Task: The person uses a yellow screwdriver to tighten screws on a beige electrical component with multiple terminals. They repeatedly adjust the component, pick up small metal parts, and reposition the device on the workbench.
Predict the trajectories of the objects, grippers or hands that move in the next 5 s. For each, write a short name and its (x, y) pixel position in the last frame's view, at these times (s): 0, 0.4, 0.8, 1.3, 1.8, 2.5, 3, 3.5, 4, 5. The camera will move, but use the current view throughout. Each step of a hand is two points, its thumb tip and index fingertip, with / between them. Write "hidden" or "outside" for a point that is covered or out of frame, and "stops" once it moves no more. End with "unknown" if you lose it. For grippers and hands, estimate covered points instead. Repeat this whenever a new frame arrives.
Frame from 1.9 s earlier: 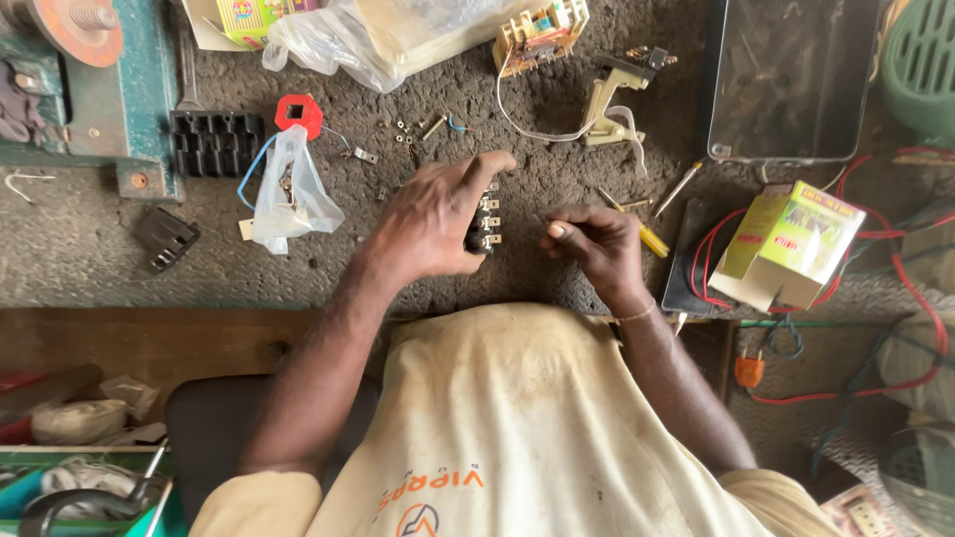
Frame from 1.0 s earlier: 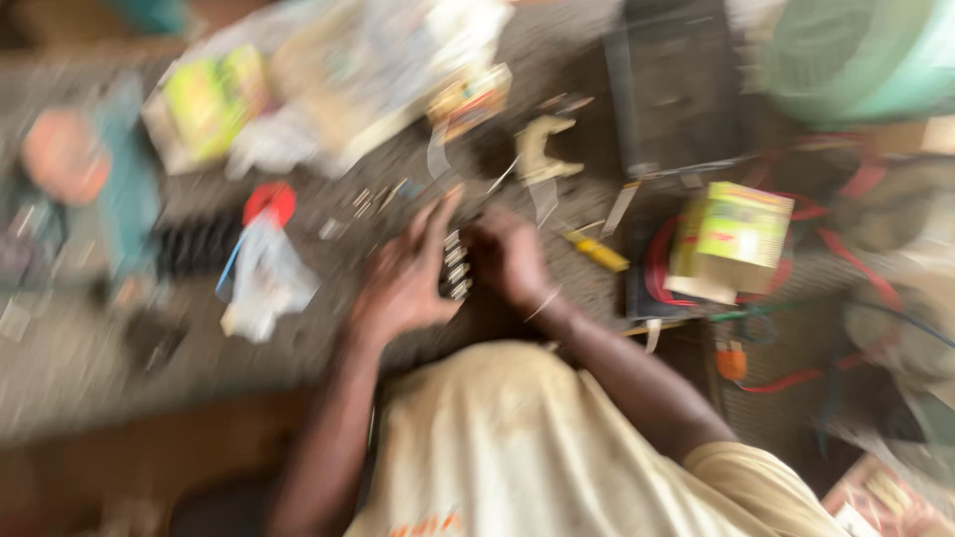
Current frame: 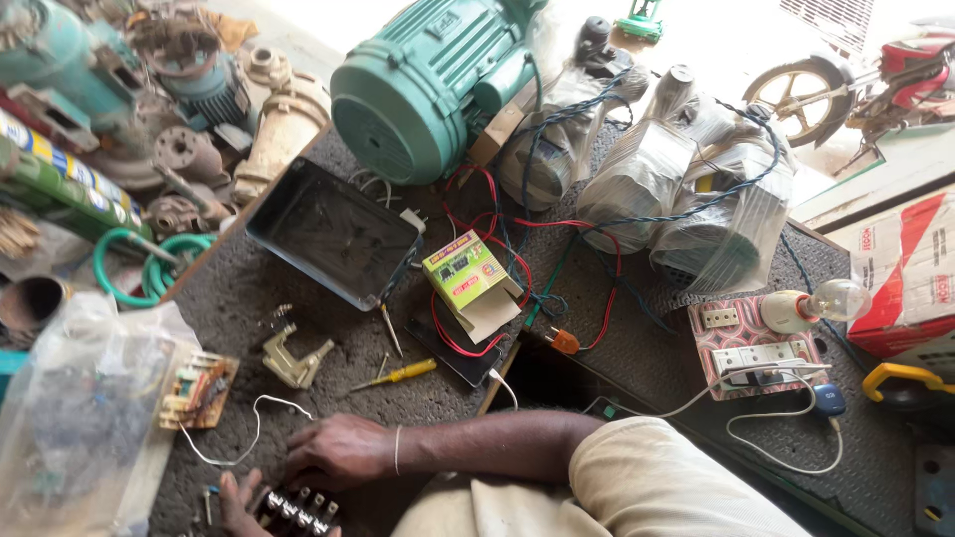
beige contactor with black terminal block: (295, 515) (338, 467) (327, 463) hidden hidden (291, 528) stops
left hand: (268, 479)/(229, 462) (361, 500)/(262, 430) (351, 492)/(240, 424) (386, 446)/(306, 390) (393, 456)/(316, 408) outside/(177, 509) outside/(184, 505) outside/(183, 506) outside/(176, 513) outside/(176, 517)
right hand: (304, 484)/(291, 477) (344, 435)/(327, 430) (323, 436)/(310, 429) outside (282, 525)/(259, 515) (283, 500)/(268, 492) (285, 500)/(264, 495) (291, 494)/(266, 497) (279, 503)/(262, 499) (281, 502)/(262, 498)

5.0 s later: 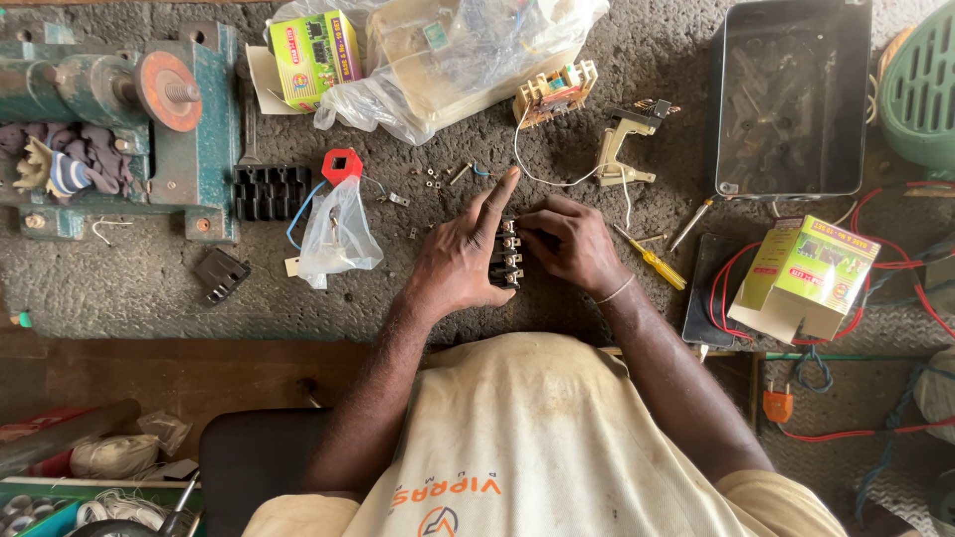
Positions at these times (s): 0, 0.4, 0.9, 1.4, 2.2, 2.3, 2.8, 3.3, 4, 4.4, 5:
beige contactor with black terminal block: (504, 254) (491, 260) (486, 261) (478, 272) (460, 284) (460, 284) (460, 284) (460, 284) (460, 284) (460, 284) (471, 257)
left hand: (509, 297)/(508, 169) (505, 298)/(505, 170) (505, 298)/(503, 171) (510, 306)/(510, 175) (409, 169)/(408, 171) (411, 171)/(408, 167) (408, 175)/(409, 166) (447, 171)/(439, 170) (543, 232)/(532, 220) (520, 227)/(514, 211) (484, 275)/(469, 217)
right hand: (522, 237)/(519, 220) (518, 237)/(522, 222) (527, 245)/(525, 227) (520, 240)/(522, 221) (519, 233)/(520, 226) (518, 233)/(521, 223) (520, 233)/(523, 223) (522, 234)/(525, 222) (529, 237)/(543, 226) (541, 233)/(545, 230) (518, 244)/(516, 236)

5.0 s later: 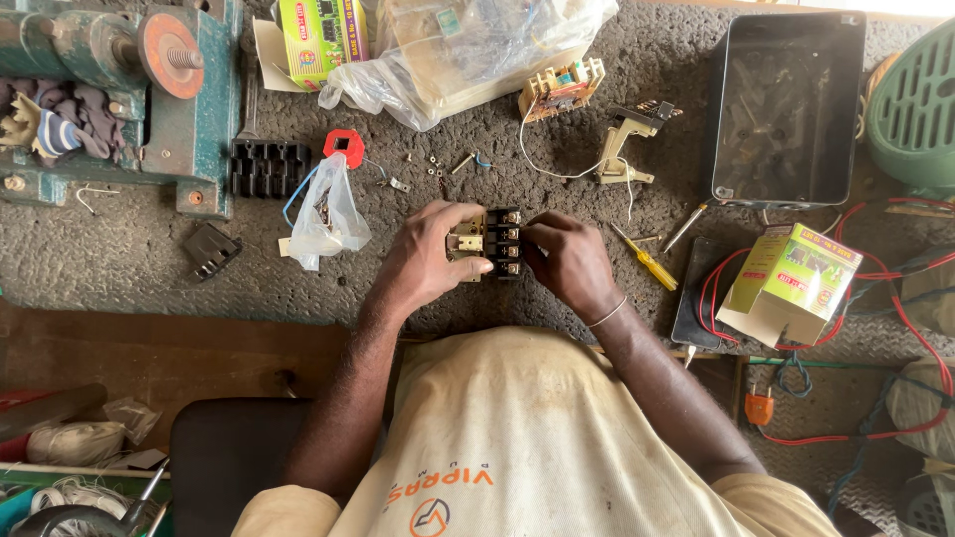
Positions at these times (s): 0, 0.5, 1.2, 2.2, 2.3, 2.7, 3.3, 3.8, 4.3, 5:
left hand: (487, 270)/(474, 211) (482, 260)/(475, 208) (477, 261)/(467, 189) (441, 254)/(454, 185) (414, 224)/(437, 172) (411, 165)/(412, 151) (464, 180)/(462, 178) (492, 219)/(490, 211) stops

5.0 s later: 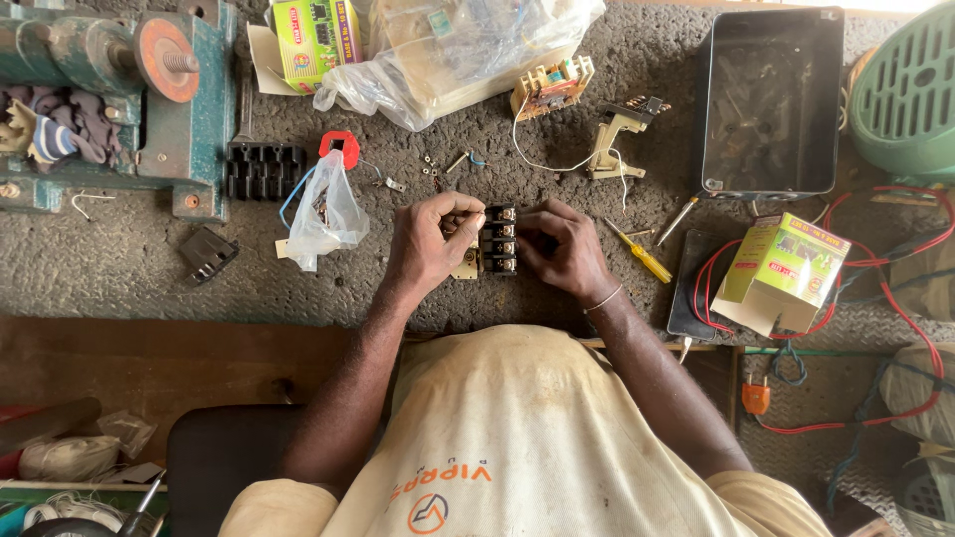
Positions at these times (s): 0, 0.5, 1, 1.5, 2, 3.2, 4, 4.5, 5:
left hand: (480, 217)/(480, 209) (480, 217)/(480, 210) (481, 212)/(479, 205) (517, 238)/(520, 228) (524, 235)/(507, 196) (490, 222)/(479, 192) (493, 222)/(483, 196) (494, 222)/(487, 202) (424, 204)/(418, 192)
right hand: (517, 238)/(520, 225) (518, 242)/(521, 226) (520, 242)/(521, 225) (531, 249)/(536, 234) (540, 245)/(541, 236) (526, 255)/(527, 242) stops

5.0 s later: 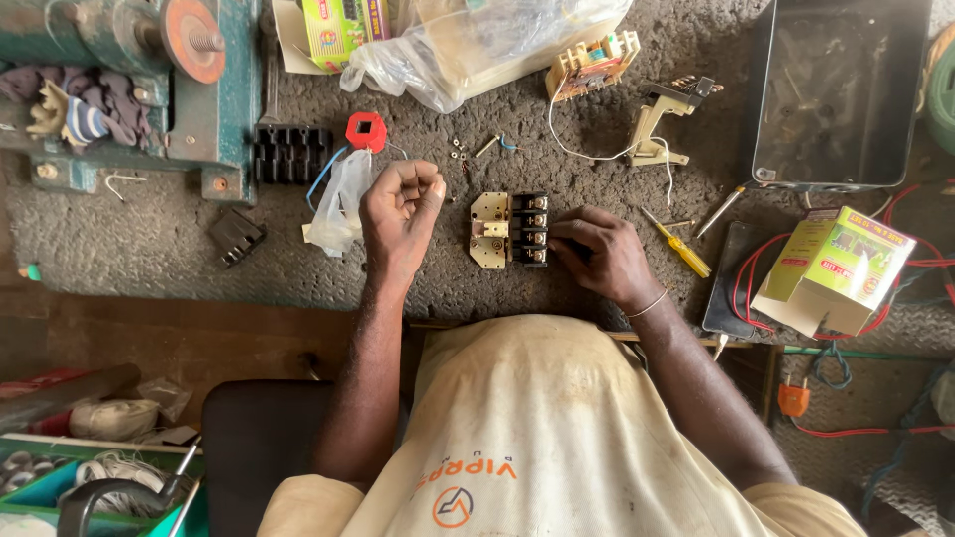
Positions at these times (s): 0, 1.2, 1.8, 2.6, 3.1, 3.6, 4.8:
left hand: (441, 186)/(435, 173) (442, 206)/(436, 189) (444, 207)/(436, 190) (420, 200)/(423, 181) (443, 208)/(438, 196) (439, 200)/(435, 193) (457, 194)/(449, 184)

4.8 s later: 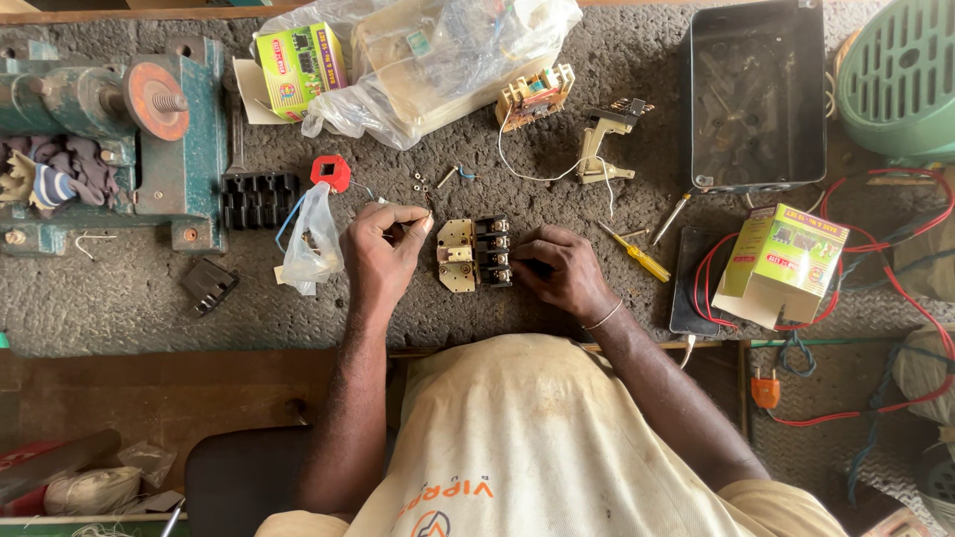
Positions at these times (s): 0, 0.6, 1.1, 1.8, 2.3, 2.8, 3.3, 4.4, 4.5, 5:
small metal fastener: (430, 215) (459, 226) (494, 241) (527, 249) hidden hidden hidden hidden hidden hidden
left hand: (429, 223)/(421, 215) (455, 231)/(451, 224) (488, 243)/(483, 240) (509, 248)/(507, 243) (477, 244)/(468, 224) stops
right hand: (516, 267)/(517, 255) (517, 267)/(518, 253) (521, 261)/(529, 248) (535, 255)/(533, 244) (522, 275)/(519, 266) stops

